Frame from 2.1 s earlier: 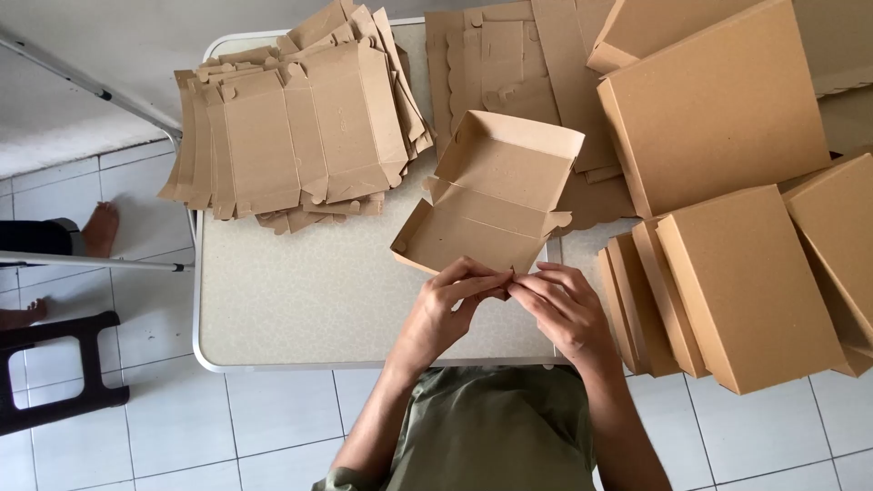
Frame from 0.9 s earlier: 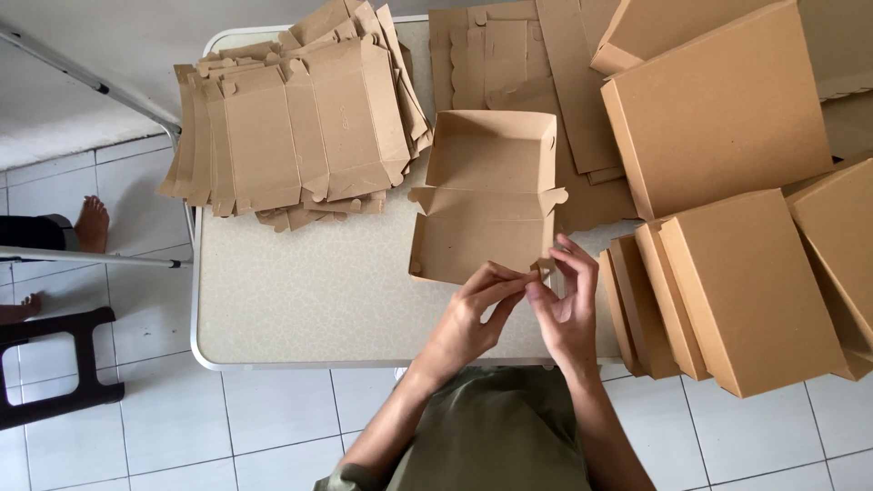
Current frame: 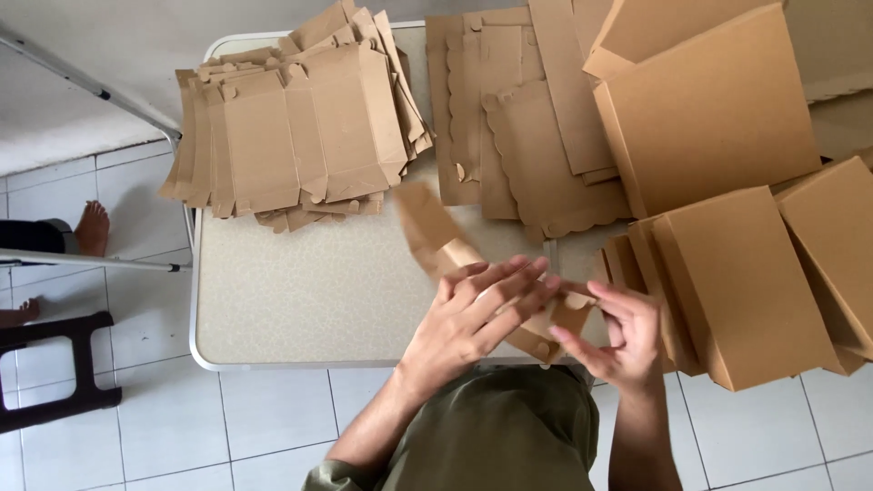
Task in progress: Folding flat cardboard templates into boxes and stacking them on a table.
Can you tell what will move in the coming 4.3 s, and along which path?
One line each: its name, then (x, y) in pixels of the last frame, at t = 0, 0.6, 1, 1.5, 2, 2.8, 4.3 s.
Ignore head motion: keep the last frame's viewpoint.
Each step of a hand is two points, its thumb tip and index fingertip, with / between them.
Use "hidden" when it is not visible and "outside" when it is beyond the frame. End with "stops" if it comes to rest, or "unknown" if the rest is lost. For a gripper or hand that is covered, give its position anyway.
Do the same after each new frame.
small brown cardboard clamshell box: (484, 277) (445, 281) (437, 282) (460, 302) (542, 216) (436, 187) (484, 185)
left hand: (538, 302)/(549, 291) (514, 293)/(520, 287) (485, 278)/(514, 276) (549, 332)/(538, 284) (510, 461)/(536, 385) (402, 309)/(389, 273) (501, 271)/(489, 280)
right hand: (554, 333)/(595, 282) (540, 304)/(530, 294) (557, 283)/(549, 284) (561, 289)/(569, 272) (583, 269)/(604, 258) (439, 354)/(427, 352) (520, 275)/(551, 234)

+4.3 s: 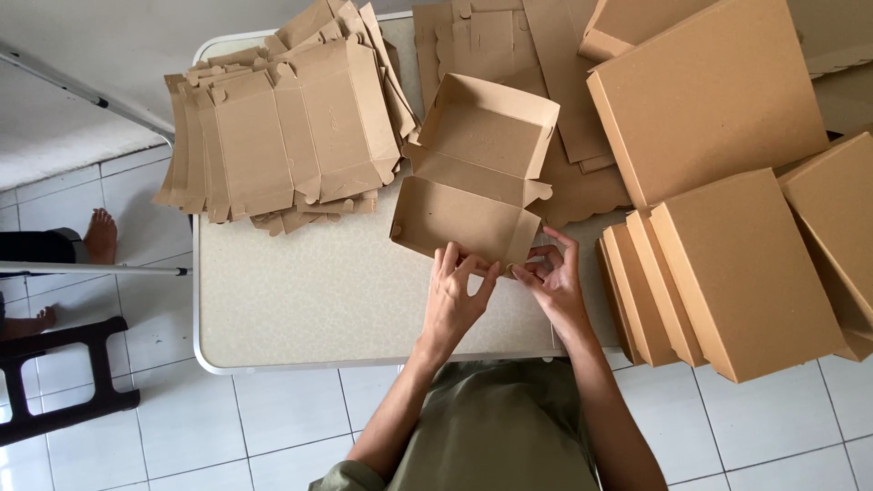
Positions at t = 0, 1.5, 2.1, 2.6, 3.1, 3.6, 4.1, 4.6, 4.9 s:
left hand: (496, 267)/(485, 275) (503, 274)/(498, 269) (505, 271)/(505, 267) (501, 269)/(502, 265) (506, 270)/(504, 266) (503, 273)/(502, 267) (494, 271)/(498, 268) (497, 275)/(489, 271) (484, 280)/(485, 275)
right hand: (516, 270)/(548, 227) (508, 266)/(544, 232) (515, 264)/(547, 231) (515, 268)/(540, 234) (518, 269)/(527, 253) (520, 271)/(516, 258) (529, 268)/(511, 268) (523, 275)/(503, 273) (519, 275)/(496, 272)

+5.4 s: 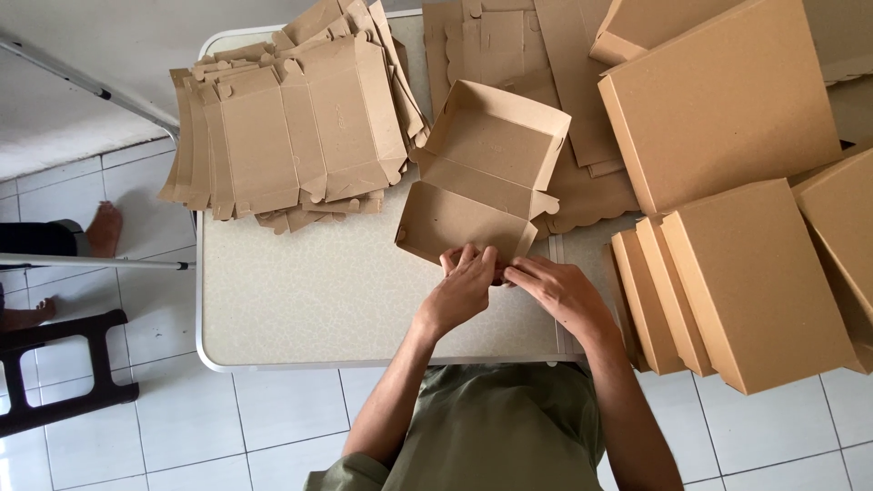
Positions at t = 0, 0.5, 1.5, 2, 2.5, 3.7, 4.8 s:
small brown cardboard clamshell box: (483, 185) (485, 187) (485, 184) (490, 196) (486, 213) (497, 232) (495, 249)
left hand: (478, 288)/(489, 276) (489, 282)/(493, 271) (498, 286)/(496, 288) (513, 290)/(502, 299) (521, 302)/(511, 313) (436, 260)/(428, 233) (428, 278)/(429, 247)
right hand: (528, 281)/(505, 280) (532, 283)/(505, 279) (538, 279)/(509, 270) (529, 274)/(521, 245) (528, 278)/(521, 239) (556, 291)/(601, 238) (553, 284)/(554, 259)

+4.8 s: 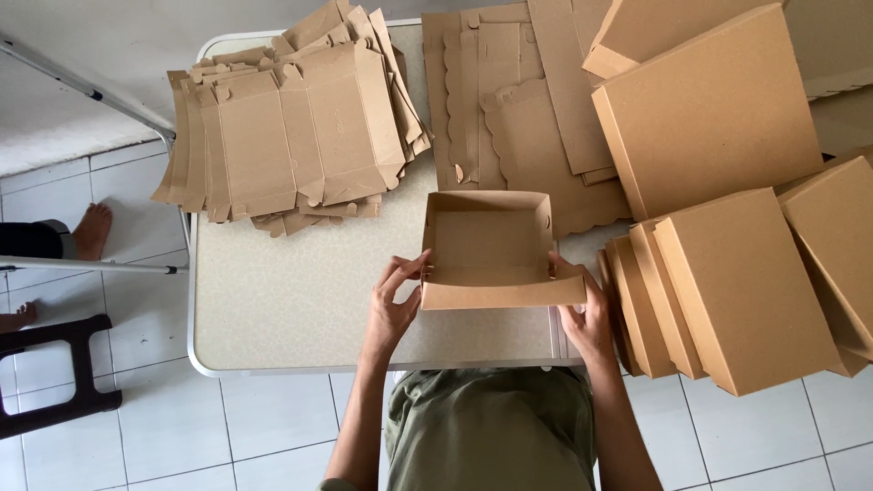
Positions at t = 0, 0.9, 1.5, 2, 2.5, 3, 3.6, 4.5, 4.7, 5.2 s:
small brown cardboard clamshell box: (494, 254) (495, 250) (490, 267) (493, 267) (493, 266) (491, 269) (492, 298) (504, 294) stops
left hand: (428, 282)/(429, 251) (443, 274)/(429, 258) (439, 279)/(424, 271) (445, 303)/(433, 278) (440, 284)/(430, 262) (427, 265)/(427, 240) (437, 268)/(452, 263) (486, 309)/(455, 276) (473, 292)/(452, 265) (476, 300)/(439, 249)
right hand: (550, 288)/(551, 264) (557, 269)/(567, 247) (550, 269)/(555, 260) (555, 272)/(553, 259) (559, 271)/(561, 258) (561, 273)/(553, 262) (554, 260)/(529, 246) (539, 271)/(540, 256) (537, 282)/(555, 238) (518, 297)/(533, 249)

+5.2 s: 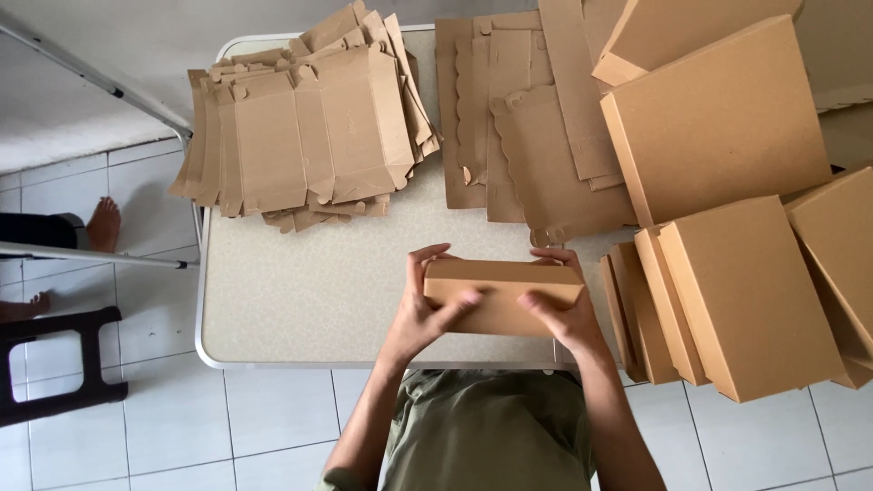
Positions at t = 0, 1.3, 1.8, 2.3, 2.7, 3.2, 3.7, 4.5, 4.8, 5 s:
small brown cardboard clamshell box: (502, 296) (506, 284) (500, 265) (499, 266) (497, 260) (492, 273) (473, 243) (474, 232) (525, 211) (503, 225)
left hand: (479, 300)/(445, 249) (484, 312)/(479, 268) (481, 283)/(465, 246) (479, 282)/(466, 247) (445, 275)/(470, 243) (484, 287)/(458, 235) (384, 263)/(422, 237) (459, 309)/(451, 262) (437, 284)/(383, 242) (478, 299)/(480, 273)
right hand: (522, 300)/(538, 252) (544, 289)/(497, 300) (484, 308)/(499, 266) (486, 307)/(499, 269) (491, 283)/(546, 239) (497, 324)/(506, 255) (570, 260)/(523, 257) (526, 302)/(539, 246) (526, 287)/(591, 232) (498, 302)/(546, 242)

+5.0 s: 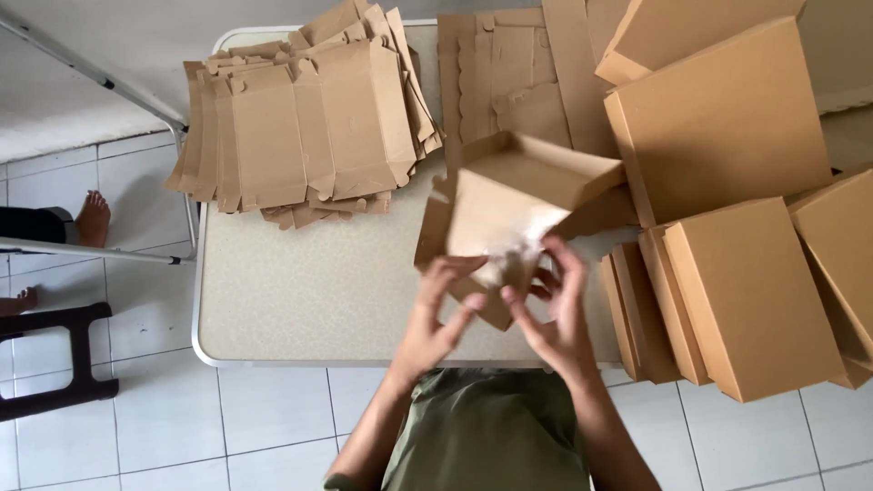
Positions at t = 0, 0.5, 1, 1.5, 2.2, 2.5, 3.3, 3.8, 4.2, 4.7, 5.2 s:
small brown cardboard clamshell box: (507, 222) (484, 236) (486, 242) (485, 260) (484, 263) (487, 262) (462, 256) (505, 254) (556, 288) (476, 302) (484, 303)
left hand: (482, 298)/(483, 271) (493, 289)/(496, 288) (496, 297)/(499, 291) (487, 279)/(495, 270) (485, 283)/(495, 283) (494, 287)/(500, 281) (496, 319)/(486, 312) (478, 325)/(478, 348) (496, 329)/(500, 335) (476, 306)/(496, 252) (489, 289)/(504, 288)
right hand: (502, 300)/(550, 239) (490, 316)/(512, 255) (505, 276)/(534, 240) (514, 275)/(497, 276) (522, 297)/(497, 297) (513, 306)/(510, 265) (544, 325)/(523, 241) (540, 300)/(526, 240) (529, 307)/(519, 241) (525, 322)/(527, 239) (502, 316)/(507, 264)

